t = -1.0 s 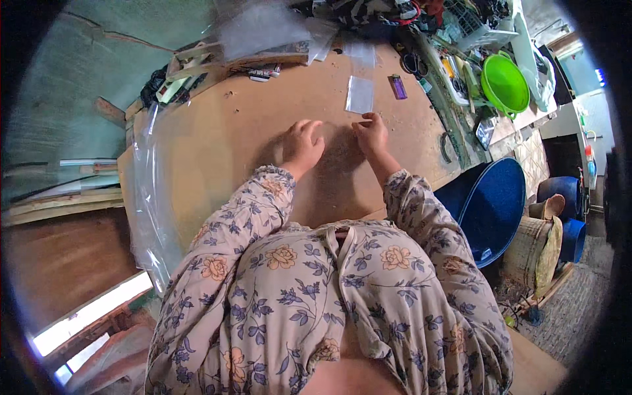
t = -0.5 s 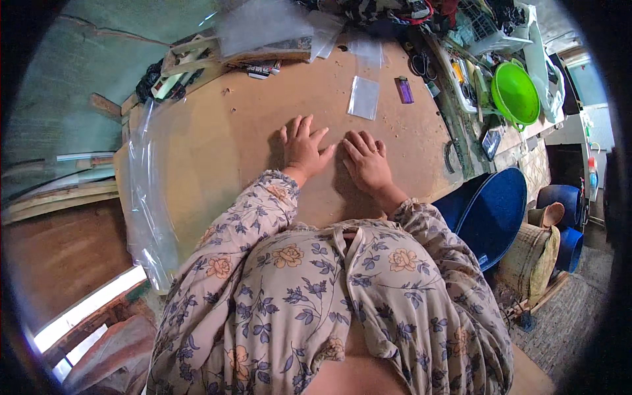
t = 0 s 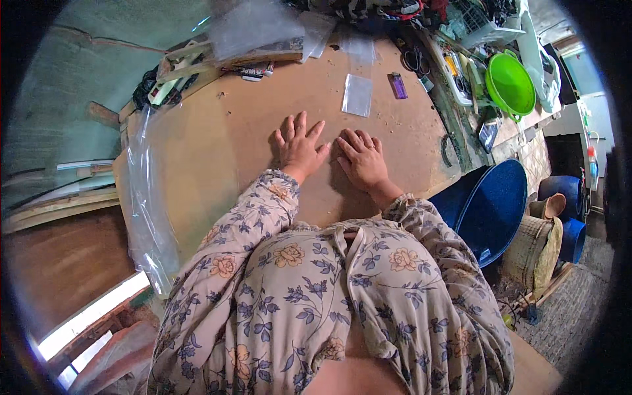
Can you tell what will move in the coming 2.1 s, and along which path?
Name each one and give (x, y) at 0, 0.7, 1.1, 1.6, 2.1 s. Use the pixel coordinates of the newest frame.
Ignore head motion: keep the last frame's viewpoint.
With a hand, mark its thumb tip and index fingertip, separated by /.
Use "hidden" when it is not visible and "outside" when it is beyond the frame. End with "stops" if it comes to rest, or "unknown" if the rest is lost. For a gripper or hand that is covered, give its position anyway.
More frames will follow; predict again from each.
curved black strip: (443, 150) (443, 150) (445, 147) (357, 139) (346, 137)
right hand: (344, 160)/(343, 139) (371, 145)/(377, 133) (440, 148)/(448, 145) (365, 145)/(365, 142) (352, 140)/(354, 139)

